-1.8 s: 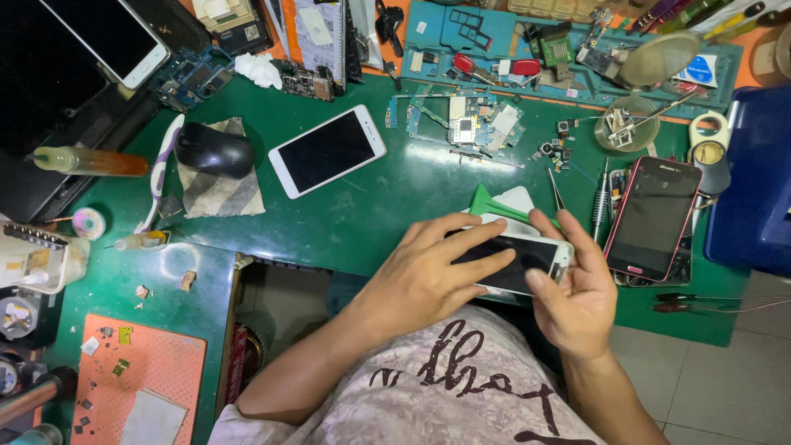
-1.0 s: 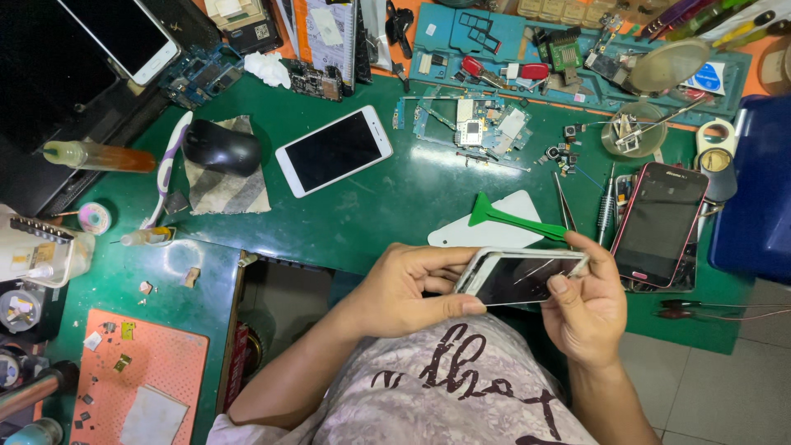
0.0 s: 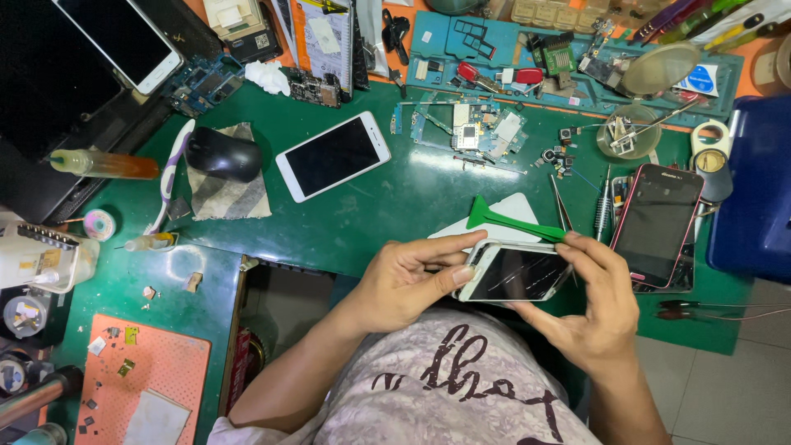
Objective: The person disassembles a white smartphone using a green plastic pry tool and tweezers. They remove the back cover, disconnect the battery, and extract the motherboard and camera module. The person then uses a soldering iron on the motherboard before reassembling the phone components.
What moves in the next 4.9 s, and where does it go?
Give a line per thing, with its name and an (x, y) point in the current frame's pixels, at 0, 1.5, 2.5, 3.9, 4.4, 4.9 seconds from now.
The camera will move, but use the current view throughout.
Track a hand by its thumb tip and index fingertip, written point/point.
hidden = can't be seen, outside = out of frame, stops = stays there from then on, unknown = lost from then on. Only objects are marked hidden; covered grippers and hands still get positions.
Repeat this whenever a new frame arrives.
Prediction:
white phone screen assembly: (519, 274) (509, 266) (522, 280) (511, 255) (468, 259) (462, 244)
white and silver phone midframe: (497, 260) (488, 250) (523, 273) (516, 248) (483, 254) (490, 240)
left hand: (469, 276)/(483, 235) (452, 255)/(468, 221) (471, 282)/(469, 253) (475, 271)/(460, 252) (473, 273)/(479, 242) (463, 253)/(470, 193)
right hand: (509, 299)/(564, 250) (510, 296)/(549, 236) (548, 292)/(559, 277) (548, 279)/(564, 238) (484, 348)/(504, 272) (481, 333)/(496, 303)

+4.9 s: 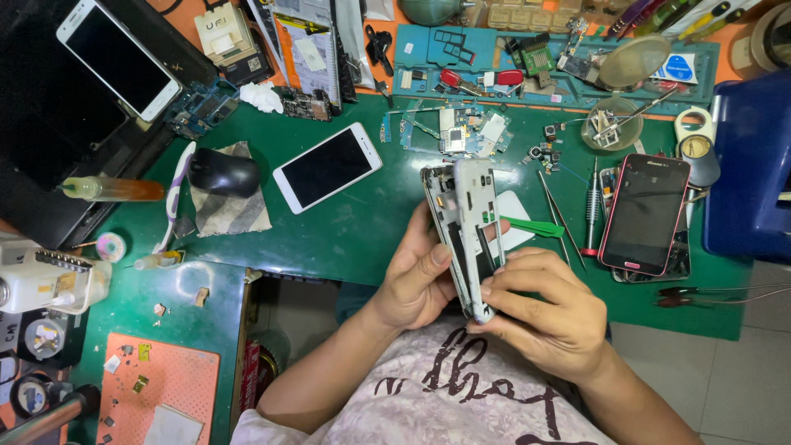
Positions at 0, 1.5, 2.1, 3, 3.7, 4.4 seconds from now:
white phone screen assembly: (447, 241) (471, 251) (460, 268) (506, 261) (480, 278) (471, 272)
white and silver phone midframe: (475, 235) (451, 233) (448, 258) (428, 284) (421, 257) (446, 259)
left hand: (449, 249)/(454, 192) (415, 257)/(413, 217) (462, 306)/(445, 212) (422, 297)/(424, 211) (431, 316)/(428, 220) (450, 301)/(438, 224)
right hand: (471, 326)/(482, 295) (517, 270)/(511, 241) (462, 326)/(467, 253) (511, 289)/(483, 269) (481, 321)/(489, 246) (478, 304)/(480, 253)

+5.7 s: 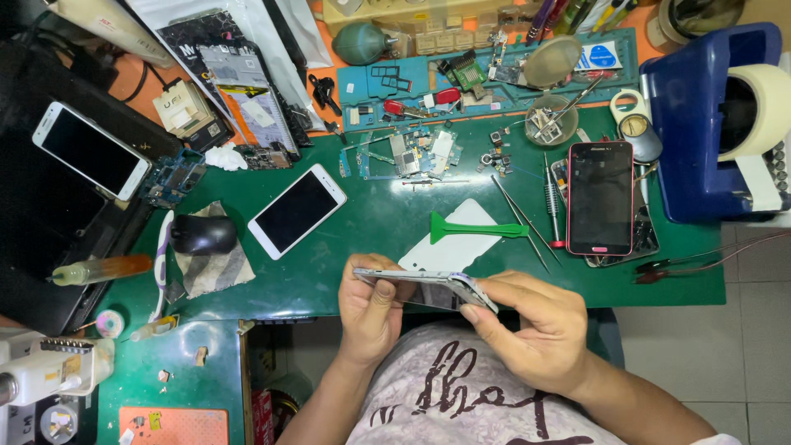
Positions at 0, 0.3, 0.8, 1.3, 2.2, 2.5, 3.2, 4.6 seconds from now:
white phone screen assembly: (426, 294) (431, 299) (426, 306) (430, 308) (432, 312) (452, 333) (456, 359) (475, 367)
white and silver phone midframe: (426, 279) (428, 288) (420, 291) (424, 292) (425, 299) (446, 314) (444, 342) (468, 350)
left hand: (389, 284)/(379, 273) (393, 292)/(383, 283) (390, 292)/(377, 280) (393, 297)/(379, 280) (400, 303)/(387, 283) (399, 313)/(410, 300) (443, 348)/(450, 327) (467, 353)/(479, 350)
right hand: (466, 311)/(471, 287) (472, 310)/(474, 290) (491, 309)/(475, 297) (492, 310)/(486, 299) (489, 321)/(480, 302) (496, 313)/(483, 293) (479, 324)/(477, 312) (498, 343)/(480, 331)

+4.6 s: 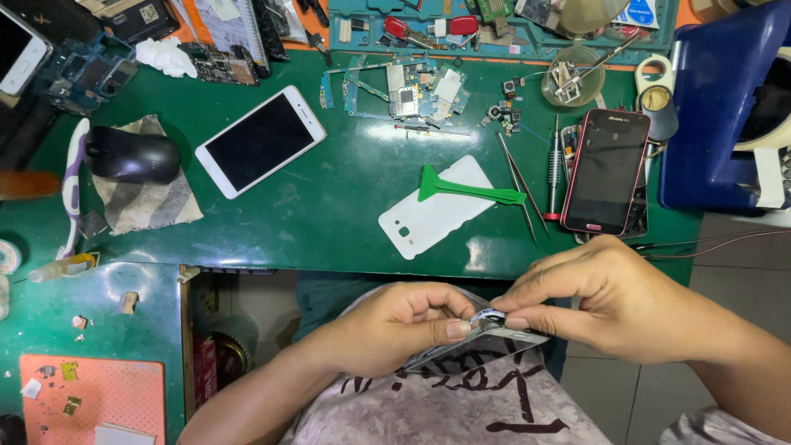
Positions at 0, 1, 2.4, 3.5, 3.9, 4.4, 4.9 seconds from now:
white phone screen assembly: (476, 347) (472, 338) (438, 261) (552, 217) (484, 298) (476, 315) (457, 279)
white and silver phone midframe: (470, 329) (472, 308) (411, 253) (397, 262) (425, 225) (425, 218) (379, 188)
left hand: (465, 330)/(475, 326) (473, 297)/(474, 299) (403, 288)/(418, 209) (347, 220)/(371, 218) (414, 228)/(404, 209) (460, 255)/(432, 230) (425, 218)/(394, 192)
right hand: (514, 328)/(491, 311) (502, 303)/(479, 291) (406, 316)/(429, 219) (638, 183)/(546, 145) (527, 261)/(435, 271) (497, 273)/(429, 264) (508, 261)/(425, 271)

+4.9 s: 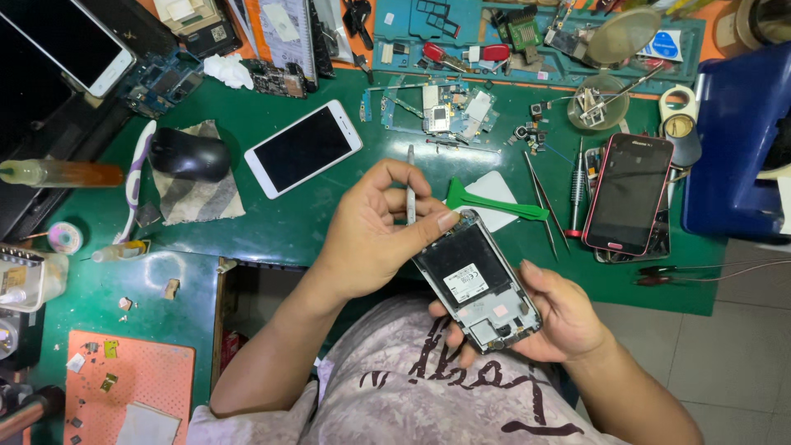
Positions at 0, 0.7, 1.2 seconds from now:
white phone screen assembly: (476, 281) (495, 286) (476, 269)
white and silver phone midframe: (410, 192) (416, 204) (422, 226)
left hand: (450, 221)/(424, 196) (379, 193)/(409, 162) (355, 183)/(416, 189)
right hand: (524, 265)/(446, 273) (545, 282)/(459, 286) (474, 311)/(482, 238)

